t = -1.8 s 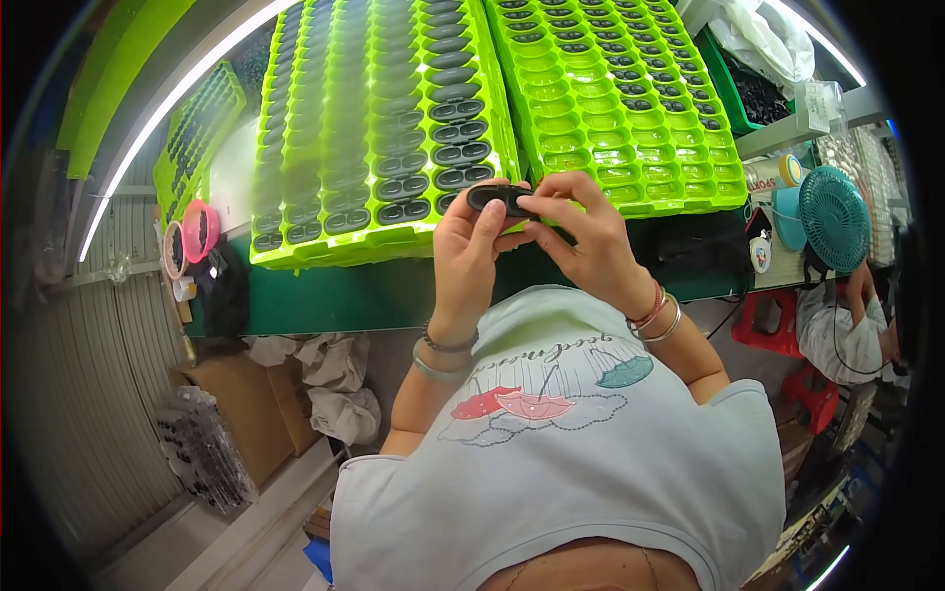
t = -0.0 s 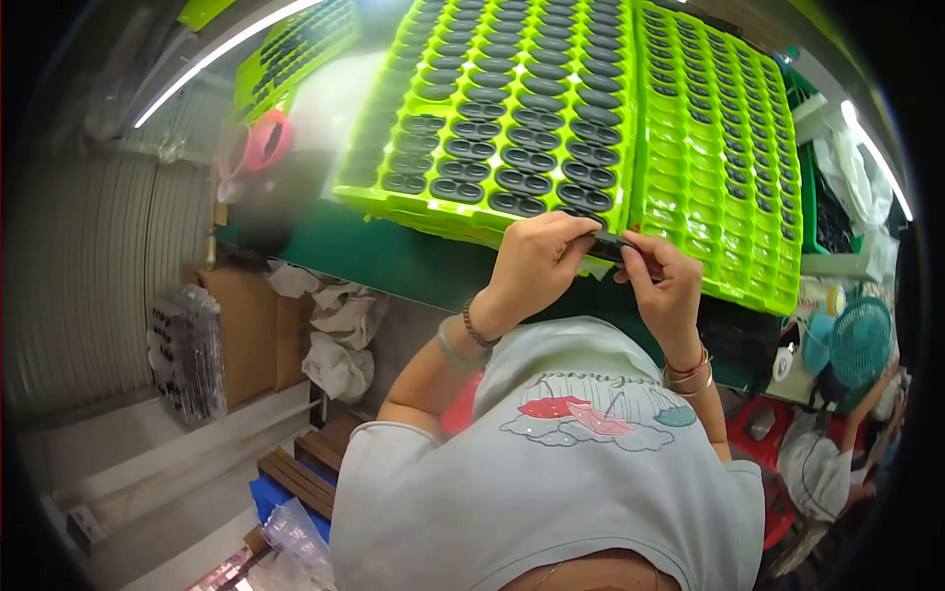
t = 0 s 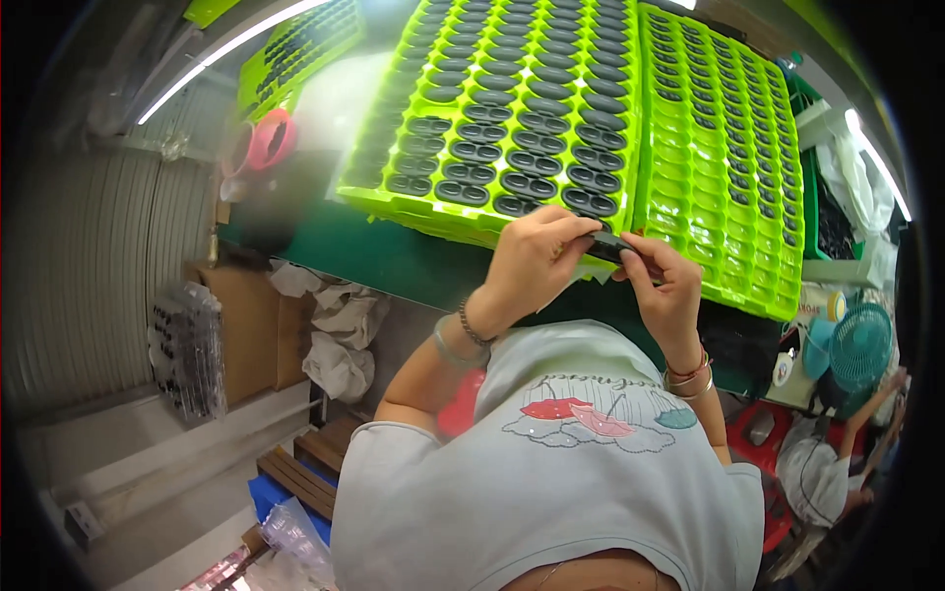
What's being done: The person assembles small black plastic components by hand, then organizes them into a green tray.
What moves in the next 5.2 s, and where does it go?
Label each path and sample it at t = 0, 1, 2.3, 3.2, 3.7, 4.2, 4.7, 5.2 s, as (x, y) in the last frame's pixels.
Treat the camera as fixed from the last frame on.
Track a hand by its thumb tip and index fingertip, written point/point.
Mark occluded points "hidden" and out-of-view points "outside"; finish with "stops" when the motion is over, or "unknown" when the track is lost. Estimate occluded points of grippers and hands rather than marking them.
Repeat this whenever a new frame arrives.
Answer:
black oval plastic shell: (442, 95) hidden (615, 200) (624, 231) (633, 251) (621, 250) stops
black two-socket plastic insert: hidden hidden (650, 198) (616, 225) (626, 244) (615, 244) stops
left hand: (583, 241)/(598, 225) (429, 107)/(433, 91) (594, 206)/(604, 185) (600, 232)/(612, 207) (617, 247)/(618, 224) (614, 249)/(615, 242) (610, 247)/(616, 237) (612, 255)/(612, 249)
right hand: (618, 258)/(617, 236) (712, 148)/(715, 140) (677, 211)/(656, 211) (636, 259)/(636, 239) (633, 249)/(635, 231) (627, 249)/(626, 243) (636, 243)/(622, 230) (632, 240)/(619, 232)

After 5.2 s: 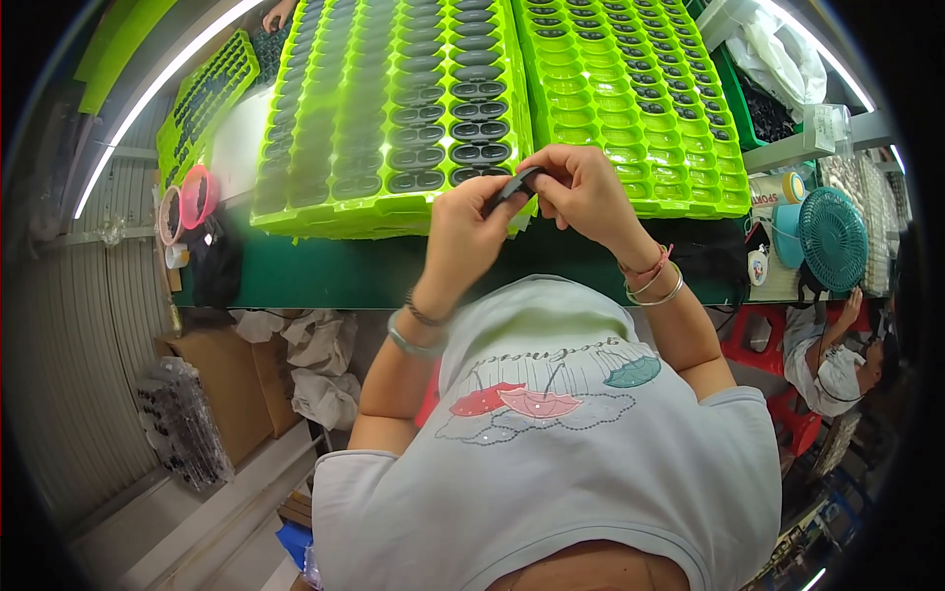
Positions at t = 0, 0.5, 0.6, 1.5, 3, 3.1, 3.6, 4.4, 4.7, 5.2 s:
black oval plastic shell: (512, 189) (504, 173) (507, 175) (322, 93) hidden hidden hidden hidden hidden hidden
black two-socket plastic insert: (512, 186) (504, 172) (507, 174) (321, 91) hidden hidden hidden hidden hidden hidden
black oval plastic shell: hidden hidden hidden hidden (359, 111) (369, 113) (486, 127) (497, 157) (491, 163) (495, 167)
black two-socket plastic insert: hidden hidden hidden hidden (554, 35) (553, 25) (550, 88) (544, 154) (532, 155) (497, 161)
left hand: (519, 195)/(518, 190) (502, 179)/(513, 170) (485, 176)/(500, 167) (302, 95)/(300, 91) (331, 121)/(360, 100) (344, 122)/(371, 99) (473, 135)/(487, 119) (474, 163)/(497, 146) (480, 171)/(490, 142) (488, 180)/(498, 150)
right hand: (535, 175)/(521, 171) (523, 158)/(504, 151) (527, 154)/(511, 148) (533, 159)/(523, 155) (562, 41)/(557, 30) (561, 34)/(560, 24) (572, 92)/(553, 84) (546, 171)/(543, 157) (565, 169)/(561, 152) (529, 188)/(535, 174)

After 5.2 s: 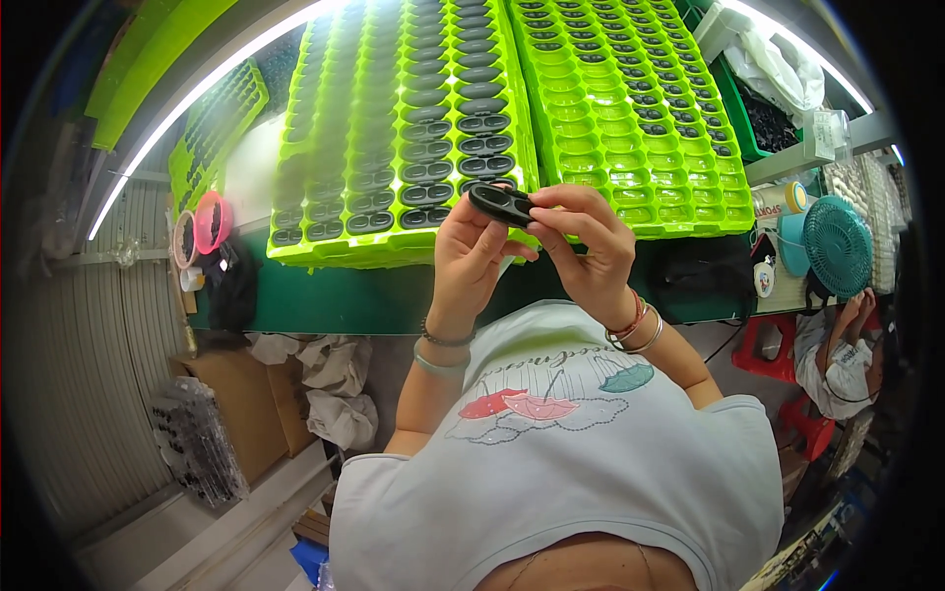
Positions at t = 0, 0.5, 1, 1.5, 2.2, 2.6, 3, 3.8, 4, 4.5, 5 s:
black oval plastic shell: (502, 208) (510, 219) (523, 214) (521, 227) (522, 215) (523, 208) (518, 198) (492, 191) (496, 192) (500, 193) (505, 216)
black two-socket plastic insert: (503, 202) (510, 215) (523, 219) (521, 229) (524, 216) (523, 212) (518, 197) (492, 190) (496, 191) (500, 191) (505, 215)
left hand: (495, 221)/(504, 190) (496, 215)/(510, 190) (520, 220)/(519, 198) (508, 231)/(511, 221) (529, 227)/(532, 217) (510, 217)/(514, 188) (523, 207)/(512, 178) (493, 186)/(496, 165) (503, 194)/(497, 169) (501, 192)/(495, 165) (478, 219)/(479, 193)
right hand: (534, 228)/(539, 215) (543, 238)/(536, 224) (546, 215)/(537, 202) (543, 218)/(537, 208) (535, 212)/(530, 195) (542, 208)/(533, 193) (529, 215)/(514, 219) (521, 207)/(501, 210) (515, 212)/(499, 203) (516, 208)/(503, 207) (534, 206)/(518, 218)

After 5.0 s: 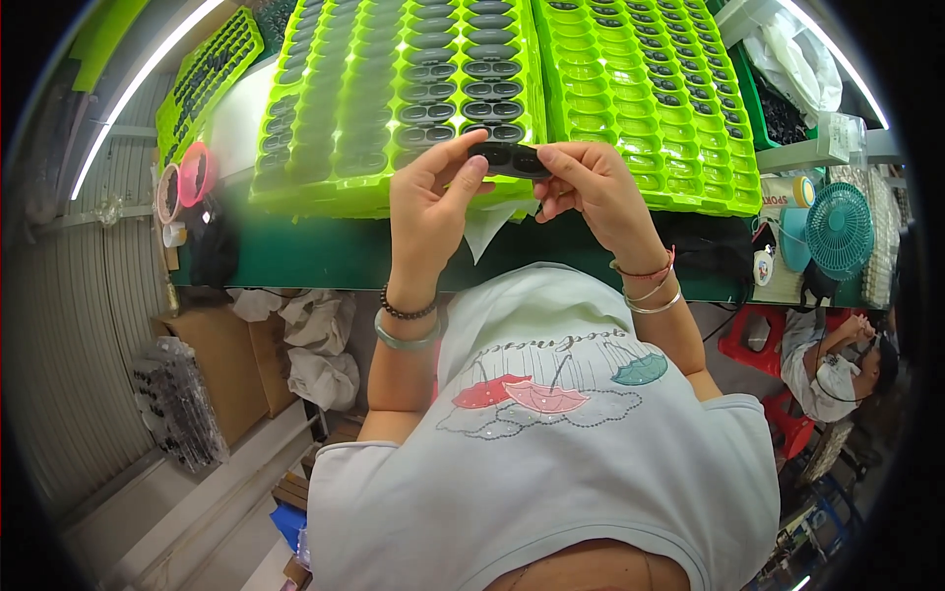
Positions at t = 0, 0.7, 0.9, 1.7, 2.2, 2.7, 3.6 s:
black oval plastic shell: (511, 160) (489, 171) (317, 106) hidden hidden hidden hidden
black two-socket plastic insert: (511, 158) (488, 168) (316, 103) hidden hidden hidden hidden
black oval plastic shell: hidden hidden hidden hidden hidden (276, 66) (502, 107)
black two-socket plastic insert: hidden hidden hidden hidden hidden (606, 29) (581, 75)
left hand: (482, 160)/(484, 133) (464, 176)/(464, 164) (299, 110)/(299, 102) (288, 92)/(290, 88) (296, 80)/(296, 69) (264, 78)/(270, 67) (475, 112)/(498, 86)
right hand: (544, 151)/(525, 163) (509, 178)/(495, 165) (509, 177)/(494, 153) (608, 181)/(602, 170) (628, 134)/(624, 133) (615, 38)/(607, 22) (604, 89)/(588, 80)

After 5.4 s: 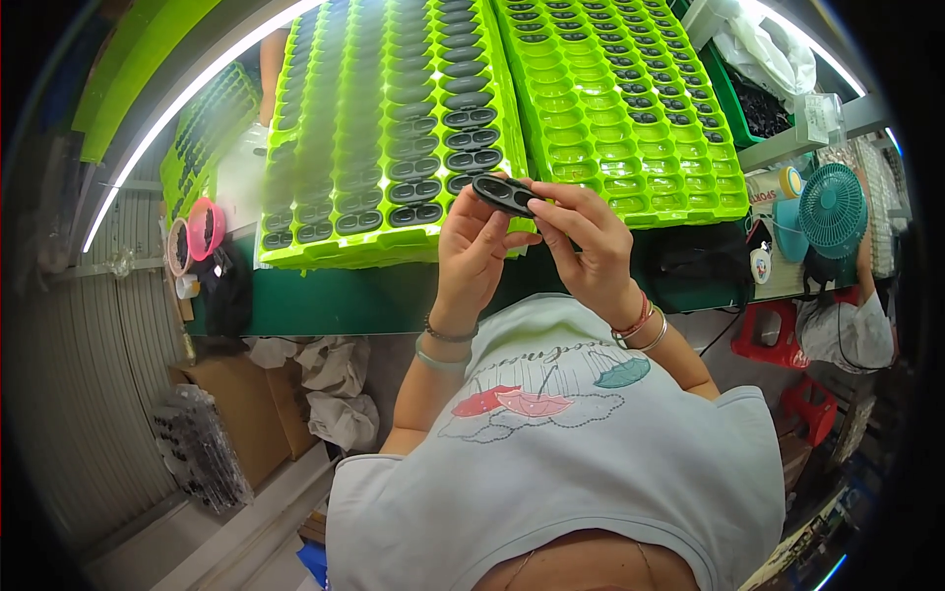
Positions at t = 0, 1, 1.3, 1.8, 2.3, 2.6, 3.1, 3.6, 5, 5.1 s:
black oval plastic shell: (505, 199) (514, 231) (523, 224) (527, 199) (513, 222) (516, 217) (492, 219) (487, 220) hidden hidden
black two-socket plastic insert: (506, 194) (514, 228) (523, 221) (530, 200) (513, 220) (516, 215) (492, 216) (487, 219) hidden hidden
left hand: (499, 208)/(501, 176) (521, 234)/(520, 225) (515, 225)/(520, 209) (514, 208)/(516, 194) (503, 212)/(504, 189) (519, 216)/(503, 187) (496, 205)/(492, 191) (487, 208)/(489, 199) (312, 132)/(311, 118) (309, 130)/(308, 116)
right hand: (540, 224)/(536, 207) (544, 225)/(537, 211) (548, 212)/(537, 196) (527, 203)/(522, 191) (537, 217)/(521, 209) (527, 220)/(518, 218) (537, 194)/(516, 193) (523, 205)/(517, 201) (632, 144)/(631, 139) (662, 124)/(663, 115)

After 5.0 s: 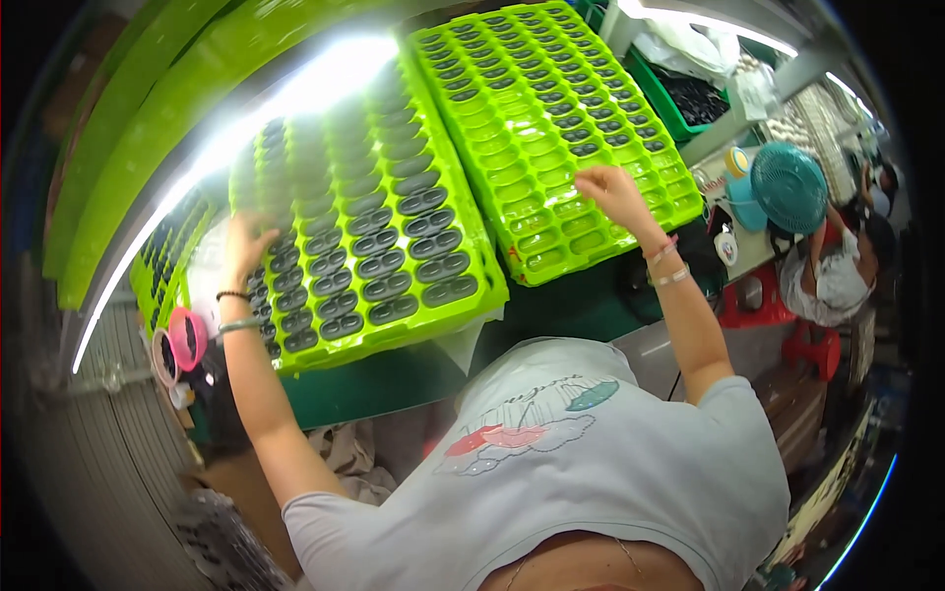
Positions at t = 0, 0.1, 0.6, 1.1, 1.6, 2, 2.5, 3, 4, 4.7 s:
black oval plastic shell: hidden (277, 219) (347, 246) (452, 240) (482, 262) (476, 264) (503, 292) (498, 300) (469, 294) (478, 293)
black two-socket plastic insert: (585, 149) (585, 149) (579, 149) (541, 201) (527, 248) (524, 236) (514, 291) (526, 257) (519, 249) (501, 270)
left hand: (272, 233)/(269, 220) (270, 233)/(265, 219) (328, 259)/(348, 241) (432, 253)/(450, 229) (462, 269)/(478, 243) (454, 267)/(471, 243) (512, 292)/(518, 280) (496, 297)/(510, 285) (457, 293)/(456, 270) (459, 297)/(463, 264)
right hand: (580, 181)/(578, 175) (604, 149)/(603, 140) (585, 152)/(580, 142) (558, 197)/(542, 183) (547, 237)/(526, 230) (540, 264)/(529, 238) (529, 293)/(504, 277) (537, 255)/(525, 238) (537, 236)/(517, 246) (533, 268)/(515, 266)

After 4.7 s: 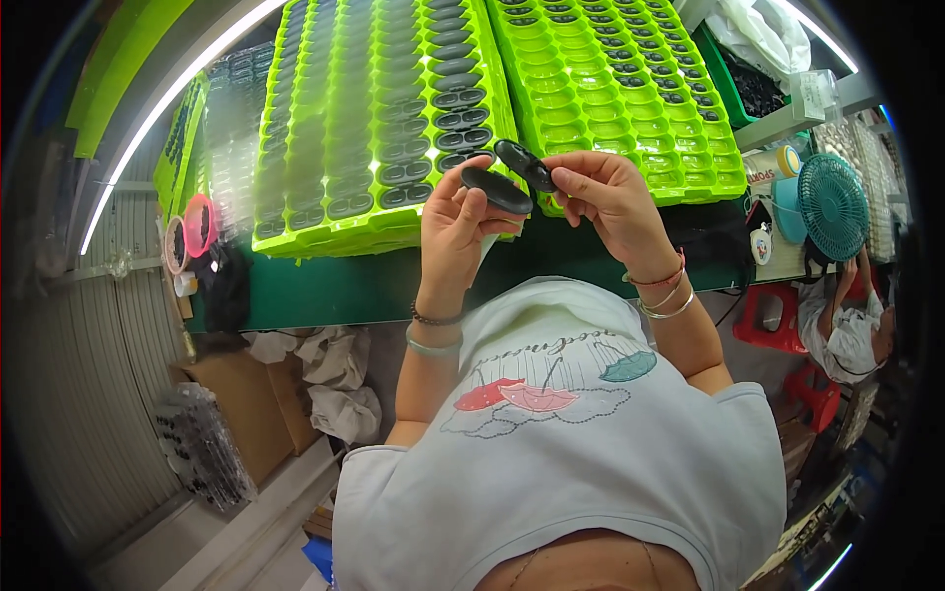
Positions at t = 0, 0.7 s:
black two-socket plastic insert: (524, 165) (500, 182)
right hand: (559, 171)/(541, 167) (534, 201)/(524, 186)

